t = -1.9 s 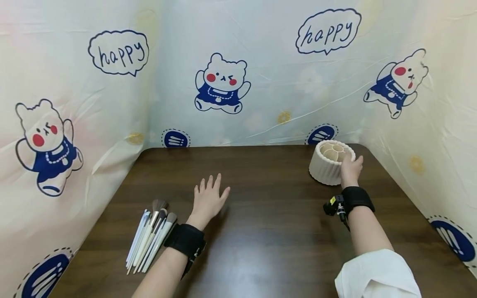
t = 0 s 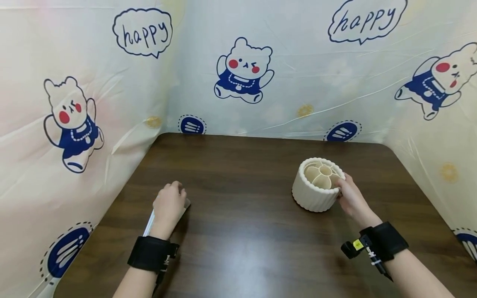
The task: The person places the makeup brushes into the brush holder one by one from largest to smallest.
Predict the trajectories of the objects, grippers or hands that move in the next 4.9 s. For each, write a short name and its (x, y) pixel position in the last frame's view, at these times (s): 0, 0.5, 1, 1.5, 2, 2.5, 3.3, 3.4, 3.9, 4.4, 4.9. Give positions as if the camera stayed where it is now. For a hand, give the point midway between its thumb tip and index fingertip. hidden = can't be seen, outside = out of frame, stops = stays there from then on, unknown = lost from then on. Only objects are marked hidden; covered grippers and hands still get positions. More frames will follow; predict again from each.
white ribbed brush holder: (322, 182) (304, 194) (296, 203) (291, 209) (290, 211) stops
large dark fluffy powder brush: (167, 206) (169, 199) (170, 198) (171, 198) (171, 197) (178, 175) (259, 155) (271, 160) (291, 180) (296, 190) (298, 193)
left hand: (175, 189) (159, 202) (162, 205) (162, 206) (163, 204) (171, 178) (254, 152) (266, 157) (287, 181) (291, 197) (289, 200)

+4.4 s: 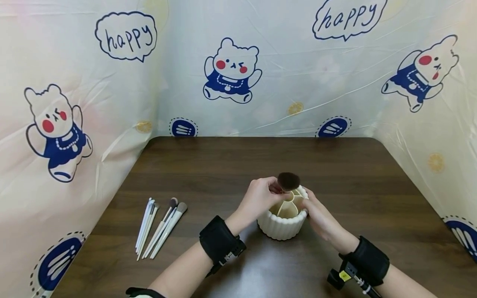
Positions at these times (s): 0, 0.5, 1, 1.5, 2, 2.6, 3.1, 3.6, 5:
medium flat gray-bristled brush: (169, 229) (169, 229) (169, 229) (169, 229) (173, 224) (176, 220) (179, 213) (184, 210) (266, 169)
left hand: (282, 195) (279, 198) (281, 201) (268, 193) (211, 175) (172, 207) (172, 209) (175, 209) (260, 161)

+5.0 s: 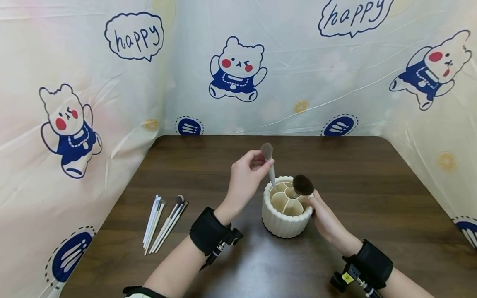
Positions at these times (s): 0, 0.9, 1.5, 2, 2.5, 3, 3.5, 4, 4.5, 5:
medium flat gray-bristled brush: (271, 167) (281, 184) (281, 186) (280, 185) (270, 185) stops
angled brush with black ferrule: (170, 218) (170, 218) (170, 218) (170, 218) (170, 218) (170, 218) (170, 218) (172, 208) (175, 203) (176, 197)
left hand: (264, 159) (275, 186) (276, 190) (276, 188) (270, 183) (221, 162) (172, 191) (167, 208) (167, 208) (168, 200)

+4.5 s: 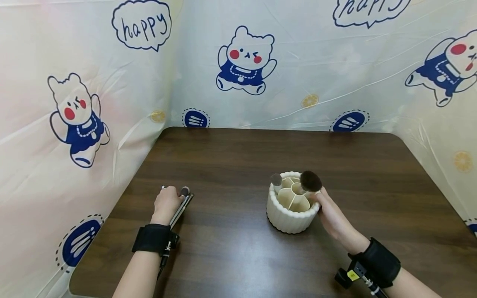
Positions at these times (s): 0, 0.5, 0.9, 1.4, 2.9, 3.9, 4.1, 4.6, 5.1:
angled brush with black ferrule: (181, 199) (182, 192) (201, 166) (243, 163) (292, 189) (286, 202) (286, 202) (278, 197) (278, 197)
left hand: (173, 200) (174, 193) (196, 166) (233, 152) (286, 196) (282, 206) (278, 202) (263, 198) (261, 194)

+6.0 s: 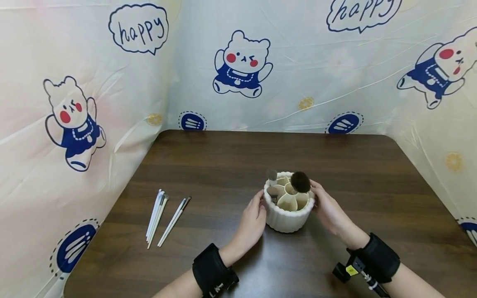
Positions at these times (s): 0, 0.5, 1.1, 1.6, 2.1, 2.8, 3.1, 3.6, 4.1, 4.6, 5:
left hand: (256, 197) (253, 199) (254, 195) (256, 200) (256, 200) (256, 201) (257, 207) stops

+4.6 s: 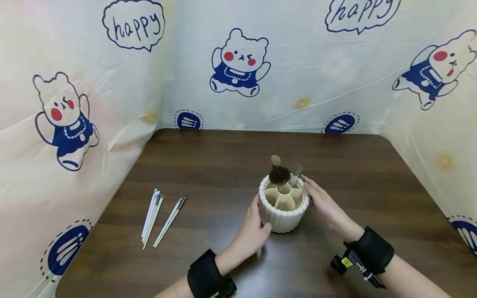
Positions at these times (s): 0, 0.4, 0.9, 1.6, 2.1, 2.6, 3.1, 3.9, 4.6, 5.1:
slim white small-tipped brush: (154, 222) (154, 222) (154, 222) (158, 209) (161, 201) (162, 200) (171, 188) (250, 158) (266, 177) (268, 180)
left hand: (256, 208) (255, 205) (251, 202) (170, 189) (150, 202) (152, 202) (162, 192) (237, 146) (263, 174) (266, 179)

